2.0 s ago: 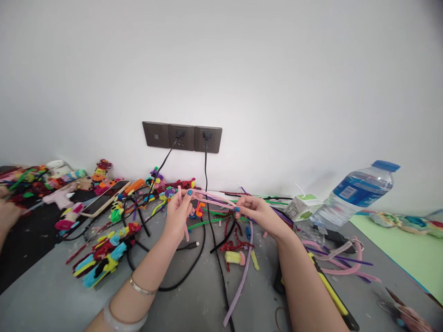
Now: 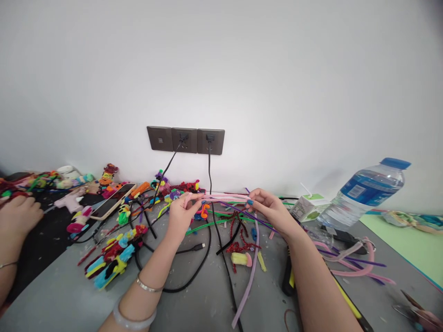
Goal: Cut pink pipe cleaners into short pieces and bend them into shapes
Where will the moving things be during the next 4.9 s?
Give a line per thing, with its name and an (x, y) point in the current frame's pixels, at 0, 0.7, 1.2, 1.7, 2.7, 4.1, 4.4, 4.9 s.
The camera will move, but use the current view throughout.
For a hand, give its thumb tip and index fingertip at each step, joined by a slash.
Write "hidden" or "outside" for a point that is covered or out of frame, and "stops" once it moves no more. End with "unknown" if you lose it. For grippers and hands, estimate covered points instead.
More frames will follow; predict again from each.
left hand: (200, 201)/(204, 195) (201, 201)/(205, 199) (202, 202)/(203, 201) (205, 200)/(200, 195) (202, 202)/(206, 198) (207, 206)/(210, 206) (208, 209)/(211, 212) (207, 203)/(208, 203)
right hand: (249, 199)/(249, 201) (250, 198)/(248, 199) (252, 196)/(253, 199) (251, 195)/(254, 198) (256, 194)/(257, 195) (252, 194)/(254, 195) (251, 195)/(251, 197) (250, 195)/(250, 196)

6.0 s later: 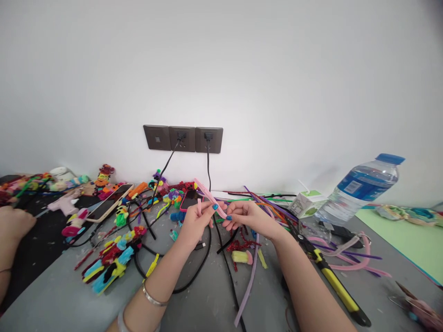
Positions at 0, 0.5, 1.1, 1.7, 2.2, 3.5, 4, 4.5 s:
bunch of pink pipe cleaners: (210, 198) (205, 191) (218, 197) (217, 196) (213, 197) (209, 188) (213, 195) (213, 195)
yellow and black cutters: (318, 262) (318, 262) (318, 262) (306, 260) (357, 260) (242, 216) (243, 209) (246, 212)
left hand: (219, 205)/(224, 205) (213, 201)/(217, 207) (216, 210)/(220, 218) (214, 212)/(221, 211) (210, 208)/(217, 211) (203, 201)/(210, 197) (201, 203)/(209, 200) (201, 202)/(207, 200)
right hand: (225, 216)/(227, 218) (225, 212)/(225, 212) (268, 215)/(265, 211) (291, 254)/(313, 239) (407, 281)/(318, 229) (257, 230)/(229, 225) (252, 228)/(224, 209) (245, 225)/(228, 205)

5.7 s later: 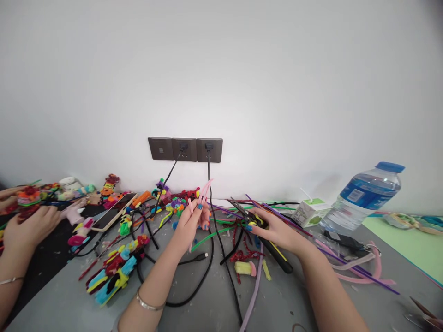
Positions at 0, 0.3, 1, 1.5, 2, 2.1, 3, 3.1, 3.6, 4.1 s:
bunch of pink pipe cleaners: (201, 199) (206, 209) (234, 239) (220, 245) (202, 235) stops
yellow and black cutters: (255, 227) (248, 241) (250, 253) stops
left hand: (207, 204)/(207, 208) (211, 209)/(212, 212) (237, 229)/(245, 230) (231, 223)/(225, 231) (197, 202)/(194, 220) stops
right hand: (247, 225)/(245, 214) (243, 221)/(243, 225) (240, 209)/(237, 221) (236, 211)/(227, 211) (231, 223)/(223, 216) (232, 224)/(223, 216) (239, 222)/(230, 223) (239, 222)/(229, 223) (236, 224)/(227, 220) (237, 223)/(226, 224)

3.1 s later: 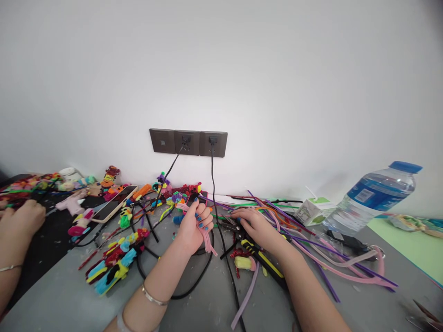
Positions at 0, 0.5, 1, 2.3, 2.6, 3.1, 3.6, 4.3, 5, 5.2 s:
bunch of pink pipe cleaners: (204, 231) (203, 230) (204, 231) (209, 236) (211, 238) (209, 235) (211, 239) (223, 248) (215, 233) (212, 230)
single pink pipe cleaner: hidden hidden hidden (234, 222) (229, 225) (228, 228) (236, 226) (237, 235) (232, 215) (230, 223)
left hand: (200, 199)/(196, 216) (198, 198)/(194, 215) (199, 198)/(194, 216) (223, 208)/(214, 220) (233, 220)/(225, 221) (234, 223)/(227, 225) (239, 230)/(232, 232) (247, 229)/(240, 234) (228, 211)/(219, 216) (229, 212)/(219, 219)
right hand: (240, 218)/(230, 219) (238, 220)/(229, 216) (239, 219)/(227, 220) (247, 202)/(232, 204) (243, 209)/(230, 211) (240, 214)/(229, 211) (247, 202)/(238, 204) (240, 207)/(235, 212) (233, 219)/(227, 206) (231, 224)/(230, 220)

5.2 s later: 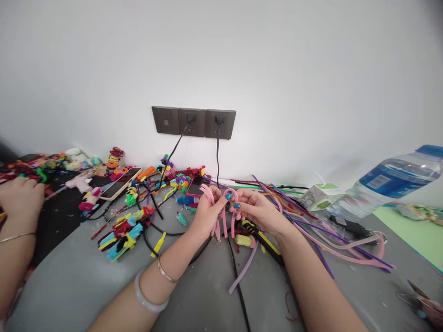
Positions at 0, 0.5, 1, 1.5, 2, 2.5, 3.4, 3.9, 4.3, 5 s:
bunch of pink pipe cleaners: (214, 209) (215, 209) (216, 210) (216, 212) (215, 212) (212, 214) (207, 216) (208, 216) (209, 218) (199, 204)
single pink pipe cleaner: (233, 203) (233, 205) (241, 198) (240, 202) (241, 205) (241, 205) (241, 217) (244, 215) (245, 219) (228, 187)
left hand: (232, 192)/(221, 200) (237, 197)/(227, 203) (243, 207)/(237, 206) (245, 211)/(237, 212) (244, 216)/(243, 218) (240, 217)/(237, 219) (231, 233)/(226, 230) (233, 233)/(229, 232) (235, 238)/(229, 238) (226, 204)/(222, 205)
right hand: (234, 204)/(233, 201) (235, 201)/(230, 194) (245, 188)/(239, 180) (242, 193)/(239, 189) (237, 200)/(237, 206) (246, 190)/(245, 199) (268, 182)/(268, 194) (254, 211)/(248, 205) (257, 210)/(252, 210) (241, 208)/(239, 200)

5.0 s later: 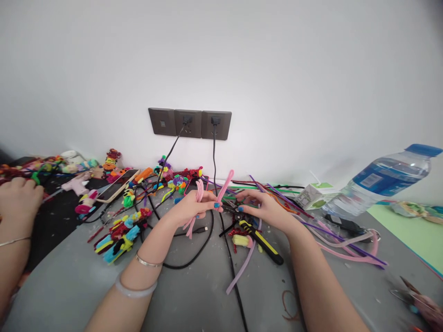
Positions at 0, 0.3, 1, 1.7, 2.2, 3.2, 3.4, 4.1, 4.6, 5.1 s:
bunch of pink pipe cleaners: (197, 205) (198, 206) (198, 203) (199, 205) (204, 199) (205, 198) (204, 195) (208, 196) (211, 200) (208, 198)
yellow and black cutters: (252, 231) (246, 223) (287, 189) (276, 190) (296, 185) (255, 201) (253, 201) (259, 200) (272, 193) hidden
left hand: (223, 205)/(219, 206) (222, 202)/(220, 204) (221, 200)/(217, 201) (218, 198)/(215, 200) (214, 197)/(215, 199) (210, 198)/(216, 200) (209, 195)/(214, 196) (210, 196)/(215, 199) (217, 200)/(213, 211) (211, 199)/(210, 204)
right hand: (238, 208)/(236, 200) (236, 219)/(230, 206) (288, 185)/(289, 166) (267, 186)/(270, 176) (292, 182)/(270, 184) (251, 195)/(245, 208) (245, 196)/(244, 207) (248, 193)/(255, 204) (270, 182)/(253, 191) unknown

